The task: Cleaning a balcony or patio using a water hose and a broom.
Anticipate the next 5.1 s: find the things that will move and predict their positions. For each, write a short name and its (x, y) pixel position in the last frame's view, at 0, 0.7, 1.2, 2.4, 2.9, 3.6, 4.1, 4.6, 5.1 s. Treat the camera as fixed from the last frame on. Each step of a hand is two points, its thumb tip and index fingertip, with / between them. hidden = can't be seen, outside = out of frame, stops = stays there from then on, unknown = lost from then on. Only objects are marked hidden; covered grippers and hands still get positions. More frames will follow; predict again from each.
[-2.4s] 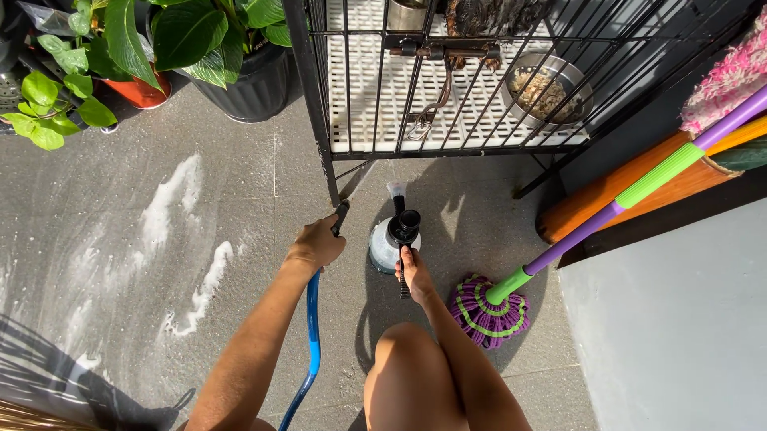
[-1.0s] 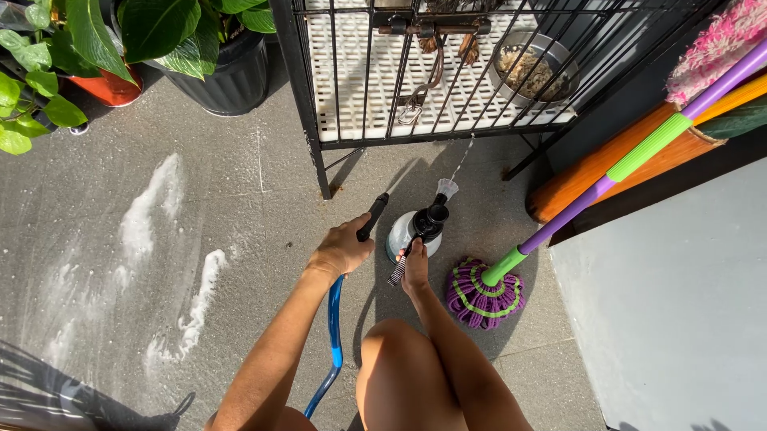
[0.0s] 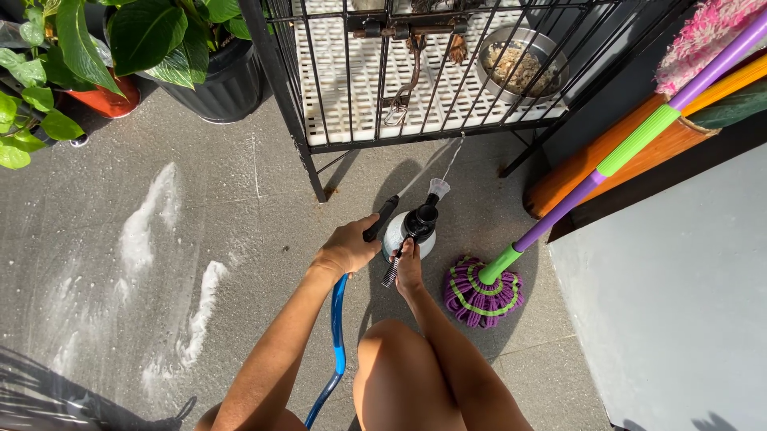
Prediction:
blue hose with black nozzle: (381, 218) (383, 216) (371, 212) (367, 210) (354, 211) (296, 215) (246, 229) (319, 225) (412, 250)
white pump sprayer with black top: (412, 231) (411, 230) (411, 232) (412, 230) (404, 231) (374, 250) (354, 264) (374, 265) (452, 309)
left hand: (376, 247)/(375, 214) (378, 244)/(377, 213) (369, 238)/(365, 207) (367, 237)/(360, 207) (355, 240)/(347, 210) (302, 239)/(292, 212) (253, 250)/(238, 227) (319, 248)/(314, 223) (402, 271)/(406, 244)
right hand: (408, 238)/(399, 241) (407, 237)/(400, 239) (408, 236)/(400, 240) (409, 234)/(402, 241) (407, 238)/(400, 244) (387, 256)/(385, 266) (368, 266)/(369, 278) (387, 267)/(388, 282) (472, 310)/(474, 325)

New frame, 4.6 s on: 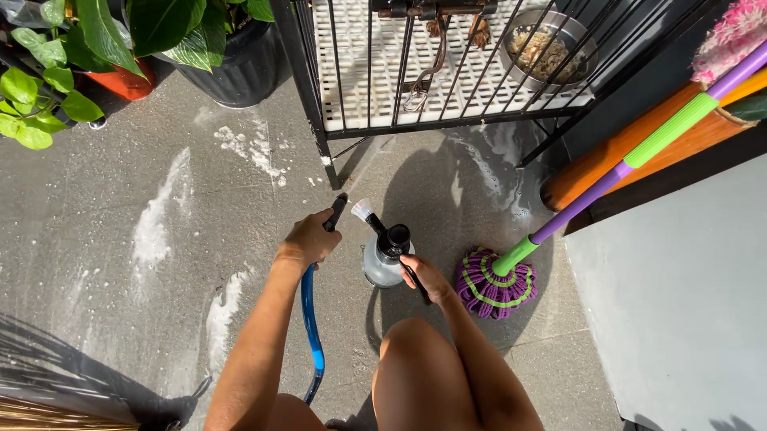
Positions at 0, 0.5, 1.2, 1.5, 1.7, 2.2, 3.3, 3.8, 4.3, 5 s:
blue hose with black nozzle: (336, 212) (429, 240) (467, 254) (433, 239) (401, 254) (319, 328) outside outside hidden hidden
white pump sprayer with black top: (388, 254) (467, 301) (590, 329) (586, 335) (586, 335) (586, 335) (586, 335) (586, 335) (586, 335) hidden
left hand: (335, 235)/(330, 209) (419, 260)/(423, 234) (456, 276)/(459, 248) (425, 263)/(422, 236) (409, 267)/(403, 255) (325, 366)/(316, 353) outside outside outside outside
right hand: (402, 257)/(402, 271) (487, 302)/(489, 317) (602, 333)/(591, 337) (454, 271)/(442, 280) (407, 249)/(398, 255) (319, 311)/(312, 337) unknown

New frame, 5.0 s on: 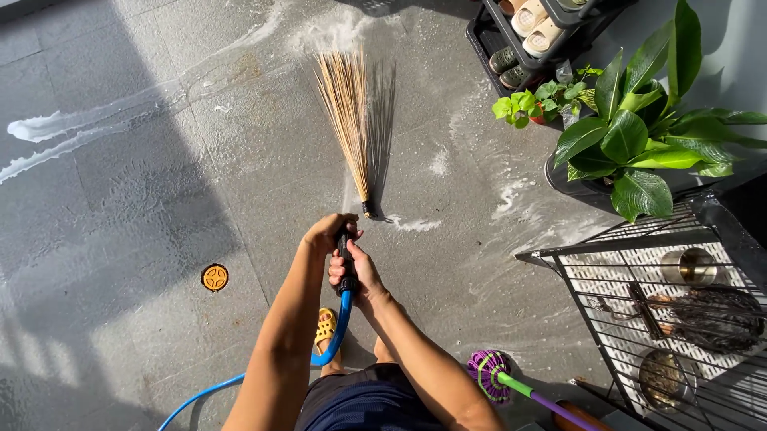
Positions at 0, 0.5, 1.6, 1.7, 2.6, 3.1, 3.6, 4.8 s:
blue hose with black nozzle: (345, 257) (342, 262) (270, 84) (263, 66) (295, 54) (313, 83) (329, 98) (253, 60)
straw stick broom: (350, 129) (350, 129) (350, 129) (350, 129) (349, 127) (355, 125) (422, 166) (357, 73)
left hand: (358, 215)/(351, 220) (352, 220)/(348, 223) (246, 97)/(238, 108) (240, 71)/(231, 83) (275, 59)/(266, 62) (296, 86)/(286, 90) (311, 100)/(304, 103) (247, 70)/(243, 79)
right hand: (350, 237)/(337, 252) (340, 243)/(336, 258) (330, 145)/(321, 150) (329, 133)/(323, 139) (363, 180)/(368, 181) (361, 194)/(375, 184) (382, 212)/(394, 220) (326, 113)/(343, 105)

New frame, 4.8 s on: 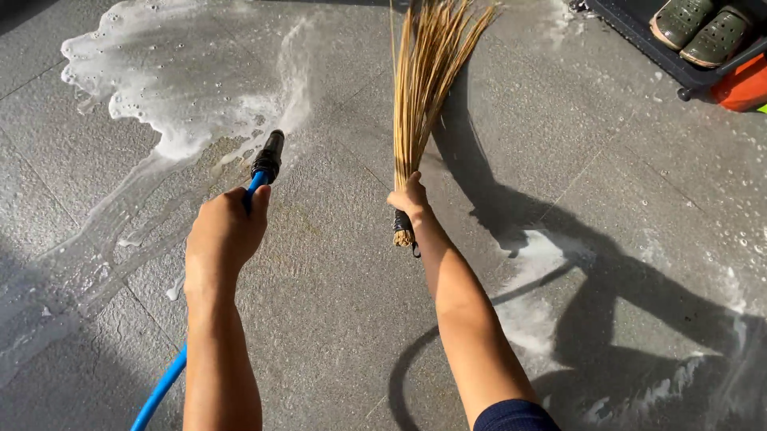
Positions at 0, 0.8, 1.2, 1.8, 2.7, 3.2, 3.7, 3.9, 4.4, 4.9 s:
blue hose with black nozzle: (270, 157) (319, 178) (393, 181) (526, 248) (599, 290) (591, 290) (521, 218) (481, 196) (384, 208) (464, 295)
straw stick broom: (417, 114) (435, 137) (392, 141) (642, 251) (480, 228) (757, 405) (539, 178) (451, 148) (613, 229) (398, 237)
left hand: (264, 190)/(252, 213) (293, 207)/(279, 227) (362, 209)/(339, 230) (493, 264)/(466, 272) (561, 304)/(532, 290) (551, 305)/(518, 302) (486, 244)/(453, 257) (454, 226)/(426, 240) (358, 249)/(338, 257) (409, 317)/(408, 304)
right hand: (394, 201)/(418, 176) (474, 263)/(490, 234) (402, 252)/(426, 222) (563, 370)/(597, 368) (463, 365)/(478, 323) outside (463, 266)/(492, 235) (438, 267)/(447, 225) (522, 331)/(556, 302) (398, 364)/(426, 331)

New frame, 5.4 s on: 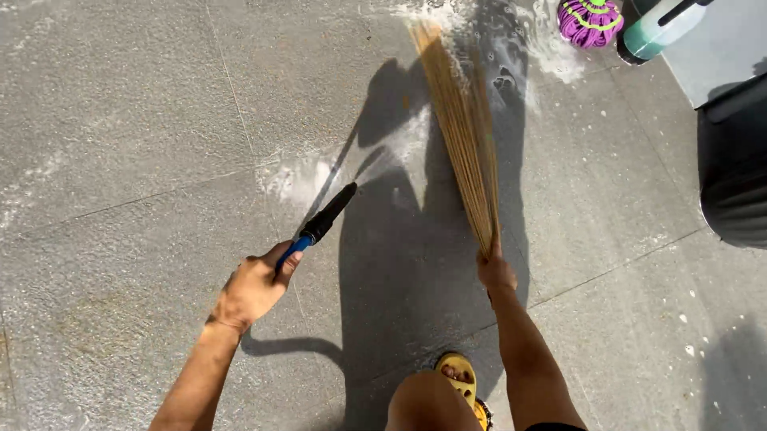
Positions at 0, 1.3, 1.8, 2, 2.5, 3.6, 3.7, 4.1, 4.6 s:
blue hose with black nozzle: (330, 213) (421, 231) (444, 238) (444, 243) (382, 248) outside outside outside (220, 423)
straw stick broom: (467, 144) (542, 168) (354, 190) (367, 195) (598, 191) (330, 211) (389, 205) (227, 292) (143, 360)
left hand: (298, 256)/(299, 245) (389, 271)/(388, 267) (408, 271)/(401, 275) (406, 273)/(403, 274) (352, 280)/(350, 280) outside outside outside outside
right hand: (477, 252)/(498, 233) (536, 300)/(555, 266) (418, 334)/(417, 291) (477, 302)/(469, 274) (529, 265)/(561, 251) (429, 308)/(426, 270) (445, 314)/(452, 275) (307, 410)/(303, 352) (309, 387)/(289, 367)

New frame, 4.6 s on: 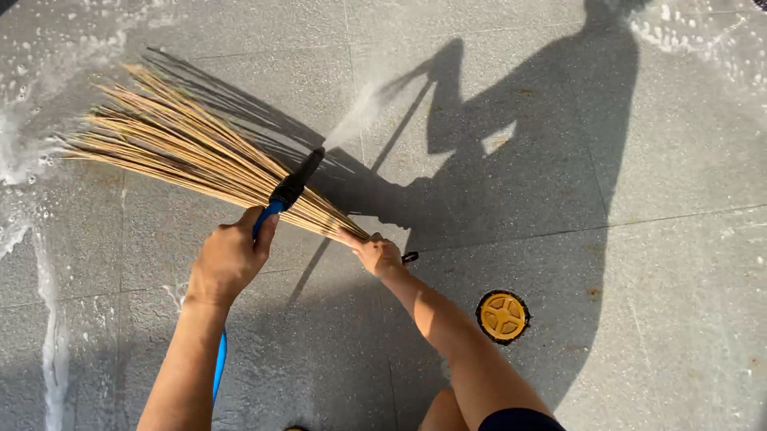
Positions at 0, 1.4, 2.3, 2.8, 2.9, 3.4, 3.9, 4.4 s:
blue hose with black nozzle: (297, 180) (457, 197) (266, 162) (236, 148) (232, 150) (287, 189) (367, 216) (437, 206)
straw stick broom: (228, 174) (582, 176) (263, 170) (417, 115) (476, 111) (386, 122) (231, 209) (670, 179)
left hand: (273, 219)/(264, 215) (424, 232)/(406, 238) (260, 222)/(249, 244) (246, 211)/(239, 228) (241, 213)/(236, 230) (261, 235)/(253, 258) (328, 249)/(320, 255) (405, 242)/(390, 253)
right hand: (358, 249)/(344, 224) (601, 336)/(610, 296) (360, 284)/(338, 239) (460, 253)/(466, 213) (489, 250)/(506, 207) (379, 244)/(397, 197) (374, 266)/(361, 252) (603, 295)/(642, 263)

